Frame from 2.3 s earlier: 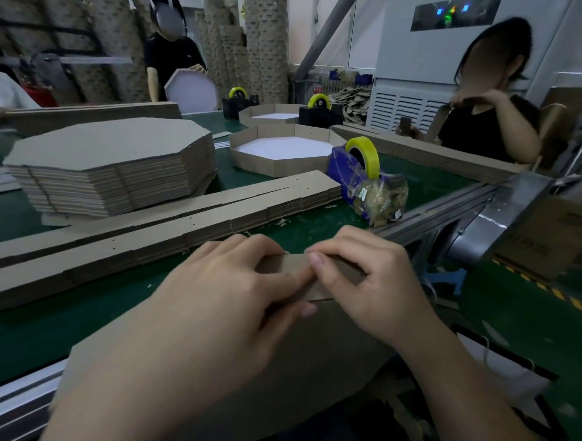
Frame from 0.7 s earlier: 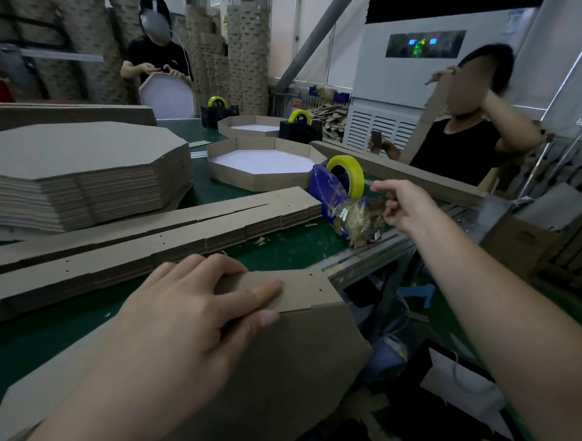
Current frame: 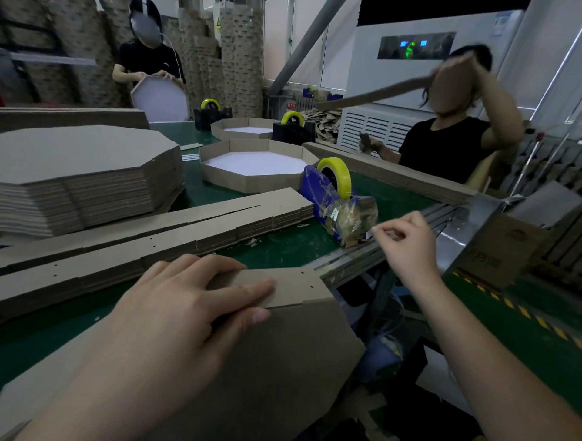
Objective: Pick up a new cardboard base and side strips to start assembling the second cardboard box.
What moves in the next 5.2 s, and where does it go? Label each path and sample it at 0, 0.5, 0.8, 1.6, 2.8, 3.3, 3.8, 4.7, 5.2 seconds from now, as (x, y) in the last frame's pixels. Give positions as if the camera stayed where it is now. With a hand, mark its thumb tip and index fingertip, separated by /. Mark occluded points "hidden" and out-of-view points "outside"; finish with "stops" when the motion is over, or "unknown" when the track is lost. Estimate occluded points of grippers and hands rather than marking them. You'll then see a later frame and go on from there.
octagonal cardboard box base with side wall: (250, 368) (236, 393) (235, 396) (221, 403) (275, 398) (249, 411) (260, 399) (241, 389) (257, 391)
piece of clear tape: (368, 235) (270, 280) (269, 299) (253, 314) hidden hidden hidden hidden hidden
left hand: (261, 307)/(273, 289) (252, 333)/(259, 303) (255, 333)/(256, 303) (273, 300)/(250, 315) (296, 369)/(281, 292) (242, 392)/(236, 299) (280, 334)/(286, 315) (270, 327)/(277, 307) (280, 323)/(280, 306)
right hand: (372, 229)/(373, 233) (254, 321)/(258, 326) (274, 312)/(256, 329) (251, 343)/(233, 360) (337, 277)/(329, 296) (316, 287)/(312, 299) (307, 276)/(324, 302) (292, 274)/(309, 288) (297, 275)/(304, 288)

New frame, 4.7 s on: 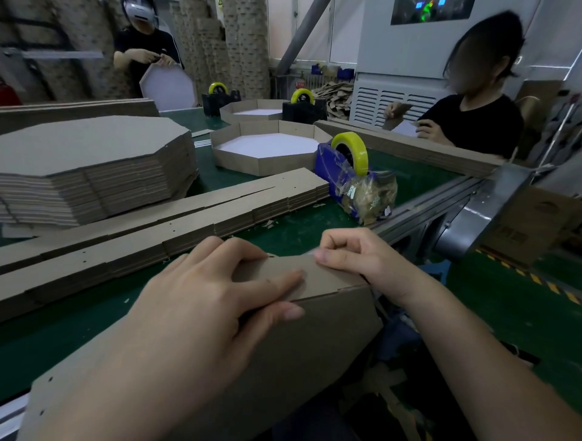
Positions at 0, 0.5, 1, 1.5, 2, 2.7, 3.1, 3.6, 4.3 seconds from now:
octagonal cardboard box base with side wall: (268, 364) (285, 365) (270, 361) (268, 361) (270, 359) (269, 370) (261, 381) (258, 383) (249, 382)
piece of clear tape: hidden hidden hidden hidden (392, 205) (331, 237) (293, 285) (291, 295) hidden
left hand: (295, 303)/(300, 285) (304, 299)/(302, 284) (292, 289)/(293, 276) (290, 289)/(293, 276) (287, 289)/(289, 273) (287, 310)/(282, 283) (276, 322)/(273, 286) (291, 298)/(295, 288) (268, 308)/(244, 286)
right hand: (312, 253)/(330, 266) (317, 254)/(325, 266) (383, 168)/(378, 175) (375, 166)/(374, 170) (400, 194)/(402, 197) (340, 265)/(320, 272) (309, 300)/(288, 321) (292, 320)/(283, 335) (357, 306)/(355, 282)

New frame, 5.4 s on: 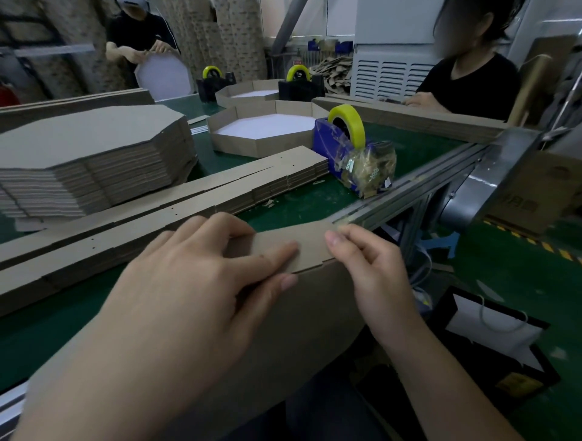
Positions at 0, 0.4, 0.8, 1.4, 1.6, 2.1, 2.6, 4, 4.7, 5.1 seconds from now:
octagonal cardboard box base with side wall: (268, 346) (266, 333) (261, 327) (262, 328) (264, 324) (273, 323) (264, 326) (262, 341) (155, 364) (55, 395)
piece of clear tape: hidden hidden hidden hidden hidden (390, 165) (350, 168) (281, 265) (168, 263) (65, 283)
left hand: (285, 273)/(293, 253) (277, 263)/(284, 246) (276, 258)/(282, 242) (277, 262)/(281, 244) (278, 263)/(283, 242) (281, 263)/(286, 244) (282, 258)/(286, 245) (282, 258)/(264, 264) (171, 301)/(160, 255) (83, 321)/(71, 274)
right hand: (332, 233)/(333, 265) (324, 217)/(321, 253) (389, 122)/(386, 133) (370, 130)/(378, 133) (383, 133)/(390, 133) (392, 171)/(394, 174) (351, 182)/(356, 181) (270, 293)/(265, 306) (209, 175)/(204, 195) (111, 210)/(115, 200)

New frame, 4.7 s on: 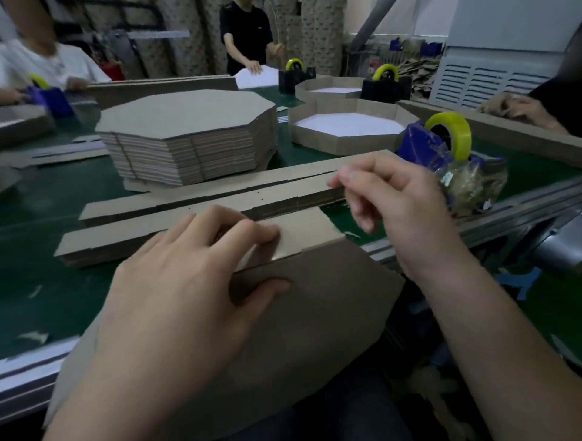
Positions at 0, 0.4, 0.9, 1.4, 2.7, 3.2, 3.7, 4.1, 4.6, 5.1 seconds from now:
octagonal cardboard box base with side wall: (264, 341) (183, 345) (170, 334) (164, 381) (368, 427) (341, 378) (341, 366) (355, 355) (357, 347) (361, 345)
long creased cardboard side strip: (246, 181) (248, 181) (244, 179) (198, 143) outside (498, 273) (478, 261) (474, 260) (466, 259) (463, 255)
piece of clear tape: (284, 247) (199, 247) hidden hidden hidden hidden hidden hidden hidden hidden
left hand: (285, 285)/(275, 238) (212, 285)/(202, 239) (182, 273)/(168, 240) (157, 305)/(146, 263) (257, 378)/(249, 326) (237, 355)/(233, 316) (241, 342)/(233, 299) (348, 289)/(373, 238) (385, 275)/(398, 254) (381, 277)/(390, 245)
right hand: (338, 169)/(327, 188) (209, 185)/(211, 176) (198, 189)/(204, 170) (172, 171)/(163, 117) (574, 289)/(492, 220) (472, 279)/(425, 220) (455, 271)/(409, 229) (432, 265)/(390, 224) (417, 244)/(378, 226) (425, 275)/(384, 217)

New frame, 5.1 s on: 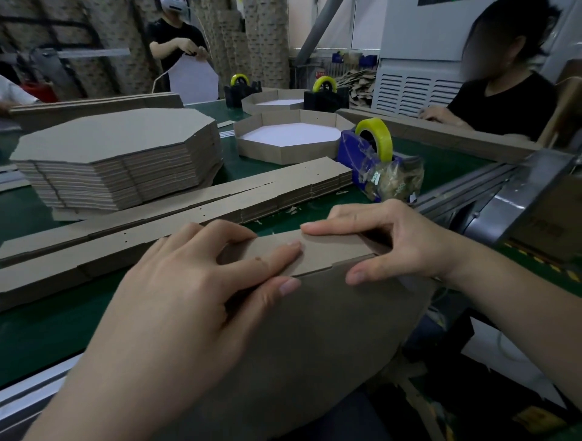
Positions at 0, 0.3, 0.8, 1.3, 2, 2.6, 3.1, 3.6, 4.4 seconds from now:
octagonal cardboard box base with side wall: (282, 346) (288, 338) (294, 333) (293, 328) (293, 329) (290, 341) (279, 359) (286, 361) (301, 358)
long creased cardboard side strip: (368, 247) (368, 247) (364, 242) (362, 239) (359, 240) (362, 240) (360, 246) (365, 248) (366, 249)
piece of clear tape: hidden hidden hidden (401, 155) (416, 173) (385, 179) (310, 262) (316, 273) hidden
left hand: (286, 278)/(301, 246) (285, 272)/(303, 243) (296, 263)/(308, 240) (295, 264)/(308, 239) (288, 262)/(304, 239) (300, 271)/(313, 247) (289, 277)/(298, 264) (288, 281)/(317, 261) (323, 290)/(312, 275)
right hand: (340, 270)/(302, 221) (344, 269)/(308, 223) (414, 135)/(406, 140) (399, 153)/(408, 153) (421, 175)/(430, 179) (391, 189)/(391, 188) (318, 283)/(307, 283) (322, 282)/(318, 324) (369, 285)/(356, 295)

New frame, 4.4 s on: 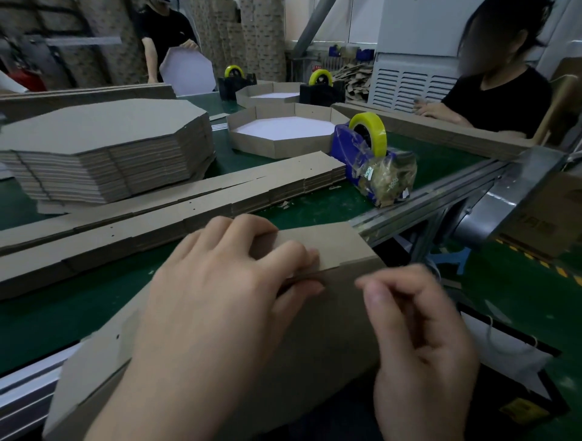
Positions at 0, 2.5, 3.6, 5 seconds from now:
octagonal cardboard box base with side wall: (286, 355) (304, 306) (275, 323) (266, 333)
long creased cardboard side strip: (355, 245) (375, 242) (358, 246) (346, 252)
piece of clear tape: hidden (405, 195) (285, 253) (299, 252)
left hand: (310, 286)/(299, 271) (301, 283)/(292, 209) (279, 285)/(268, 257) (282, 287)/(246, 283)
right hand: (356, 280)/(342, 291) (411, 197)/(413, 203) (280, 250)/(293, 265) (289, 247)/(326, 248)

